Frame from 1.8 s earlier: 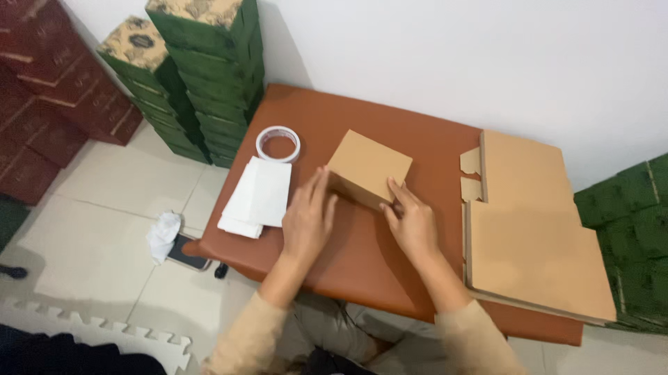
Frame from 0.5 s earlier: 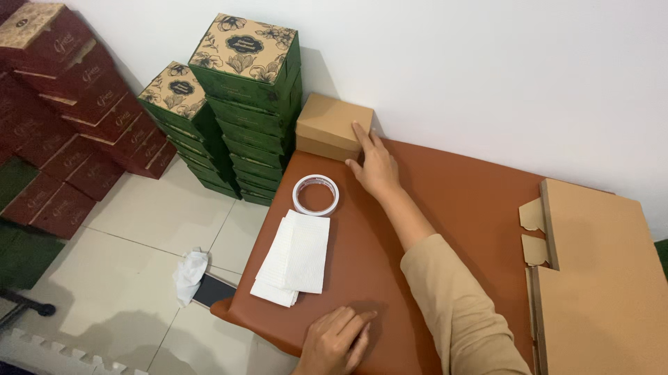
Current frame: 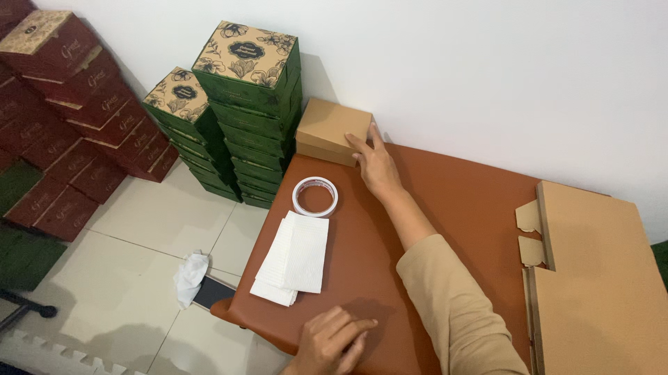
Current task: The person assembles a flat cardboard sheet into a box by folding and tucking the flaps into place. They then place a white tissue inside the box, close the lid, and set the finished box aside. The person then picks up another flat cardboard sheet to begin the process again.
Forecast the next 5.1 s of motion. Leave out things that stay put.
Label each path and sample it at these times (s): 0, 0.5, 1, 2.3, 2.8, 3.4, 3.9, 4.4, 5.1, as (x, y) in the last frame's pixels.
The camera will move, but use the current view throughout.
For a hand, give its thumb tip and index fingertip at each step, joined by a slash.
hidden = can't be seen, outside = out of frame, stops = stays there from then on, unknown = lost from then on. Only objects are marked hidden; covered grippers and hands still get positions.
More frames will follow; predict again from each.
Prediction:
die-cut brown cardboard sheet: (599, 281) (599, 281) (599, 281) (599, 281) (599, 281) (599, 281) (595, 291) (599, 291) outside
left hand: (362, 328)/(372, 323) (299, 163)/(305, 138) (303, 162)/(301, 143) (293, 157)/(299, 145) (303, 274)/(311, 261) (327, 304)/(340, 274) (407, 355)/(419, 316) (406, 359)/(417, 319) (406, 359)/(415, 322)
right hand: (357, 154)/(348, 136) (355, 153)/(346, 138) (353, 153)/(343, 140) (348, 161)/(361, 122) (358, 173)/(377, 125) outside/(567, 352) outside outside outside

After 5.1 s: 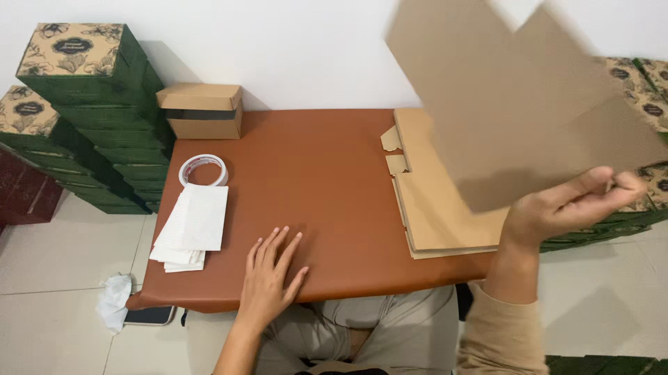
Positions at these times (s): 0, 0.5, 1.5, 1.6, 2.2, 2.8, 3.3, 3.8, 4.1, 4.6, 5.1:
die-cut brown cardboard sheet: (511, 104) (351, 159) (331, 194) (332, 190) (323, 191) (321, 193) (320, 192) (322, 192) (325, 192) (325, 201) (326, 203)
left hand: (304, 267)/(300, 234) (337, 264)/(349, 240) (303, 250)/(295, 252) (301, 236)/(294, 238) (289, 241)/(296, 220) (293, 254)/(293, 252) (286, 252)/(286, 250) (278, 254)/(272, 252) (283, 251)/(278, 248) (262, 276)/(266, 272) (274, 255)/(272, 255)
right hand: (608, 176)/(589, 185) (429, 234)/(434, 232) (350, 252)/(352, 247) (348, 233)/(355, 233) (351, 251)/(336, 239) (324, 270)/(318, 251) (366, 248)/(366, 238) (282, 269)/(276, 251) (340, 251)/(339, 208) (356, 275)/(340, 272) (360, 256)/(352, 245)

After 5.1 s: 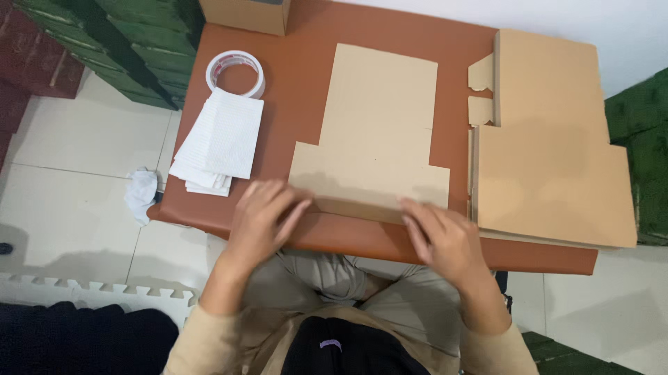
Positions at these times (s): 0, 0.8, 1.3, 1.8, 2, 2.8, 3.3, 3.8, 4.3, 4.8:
die-cut brown cardboard sheet: (376, 146) (366, 192) (366, 160) (367, 157) (366, 159) (365, 157) (366, 157) (367, 157) (370, 161) (371, 174)
left hand: (309, 203)/(306, 201) (293, 280)/(313, 212) (318, 191)/(294, 172) (322, 204)/(347, 190) (341, 209)/(348, 193) (331, 204)/(348, 186) (312, 182)/(320, 148) (312, 192)/(319, 149) (324, 206)/(333, 176) (360, 250)/(359, 202)
right hand: (406, 220)/(400, 207) (414, 254)/(396, 246) (416, 170)/(403, 154) (398, 180)/(386, 148) (380, 219)/(368, 181) (398, 234)/(405, 204) (309, 220)/(309, 193) (414, 239)/(413, 209) (381, 206)/(381, 144) (379, 176)/(388, 169)

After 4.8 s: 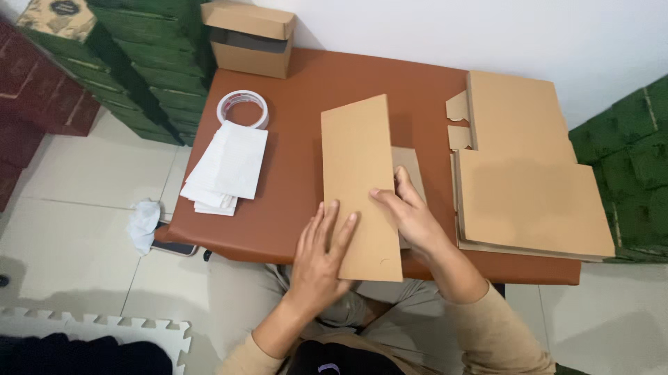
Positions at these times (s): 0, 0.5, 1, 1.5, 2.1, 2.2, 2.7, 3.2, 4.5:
die-cut brown cardboard sheet: (365, 190) (371, 178) (368, 188) (369, 186) (363, 170) (363, 170) (364, 169) (362, 174) (361, 195)
left hand: (357, 263)/(355, 214) (322, 141)/(327, 159) (336, 315)/(352, 253) (335, 264)/(332, 262) (337, 239)/(331, 219) (337, 241)/(334, 236) (320, 247)/(336, 229) (335, 265)/(338, 237) (327, 221)/(330, 189)
right hand: (373, 190)/(380, 185) (384, 294)/(378, 236) (392, 267)/(370, 246) (383, 272)/(377, 261) (382, 237)/(386, 229) (380, 249)/(368, 240) (363, 270)/(359, 241) (391, 267)/(393, 244) (388, 188)/(397, 182)

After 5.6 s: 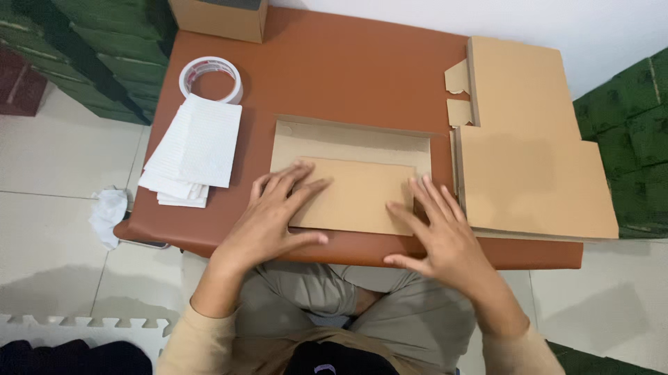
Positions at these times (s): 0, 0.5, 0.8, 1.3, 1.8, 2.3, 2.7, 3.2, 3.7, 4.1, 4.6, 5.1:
die-cut brown cardboard sheet: (353, 179) (356, 181) (360, 189) (362, 191) (365, 162) (370, 158) (366, 154) (362, 179) (356, 189) (355, 189) (356, 177) (395, 176)
left hand: (331, 242)/(330, 183) (326, 236)/(297, 143) (322, 244)/(294, 148) (315, 235)/(299, 173) (321, 200)/(309, 165) (326, 179)/(314, 164) (336, 177)/(329, 151) (310, 179)/(323, 157) (316, 212)/(324, 183) (311, 210)/(326, 185) (321, 214)/(334, 186) (322, 252)/(311, 214)
right hand: (386, 264)/(388, 207) (384, 243)/(429, 158) (407, 203)/(424, 160) (395, 245)/(394, 238) (389, 215)/(399, 189) (394, 189)/(406, 163) (389, 179)/(400, 156) (382, 205)/(389, 191) (380, 242)/(374, 192) (410, 249)/(381, 190) (401, 203)/(401, 181) (463, 176)/(449, 188)

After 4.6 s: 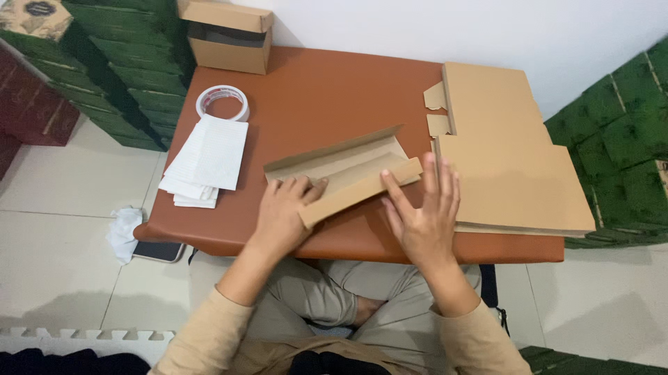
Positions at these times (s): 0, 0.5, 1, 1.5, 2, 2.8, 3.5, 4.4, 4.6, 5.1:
die-cut brown cardboard sheet: (344, 177) (374, 168) (390, 161) (391, 172) (375, 193) (378, 196) (377, 194) (371, 200) stops
left hand: (316, 214)/(327, 189) (315, 240)/(305, 208) (323, 236)/(305, 196) (337, 258)/(336, 197) (324, 268)/(322, 236) (326, 232)/(328, 218) (300, 222)/(332, 211) (270, 253)/(295, 234) (290, 232)/(276, 236) (277, 236)/(276, 237)
right hand: (385, 197)/(381, 174) (430, 164)/(418, 173) (492, 187)/(482, 179) (370, 249)/(372, 202) (387, 249)/(371, 236) (377, 237)/(365, 229) (353, 259)/(348, 230) (363, 250)/(354, 249) (327, 253)/(333, 236) (314, 234)/(319, 235)

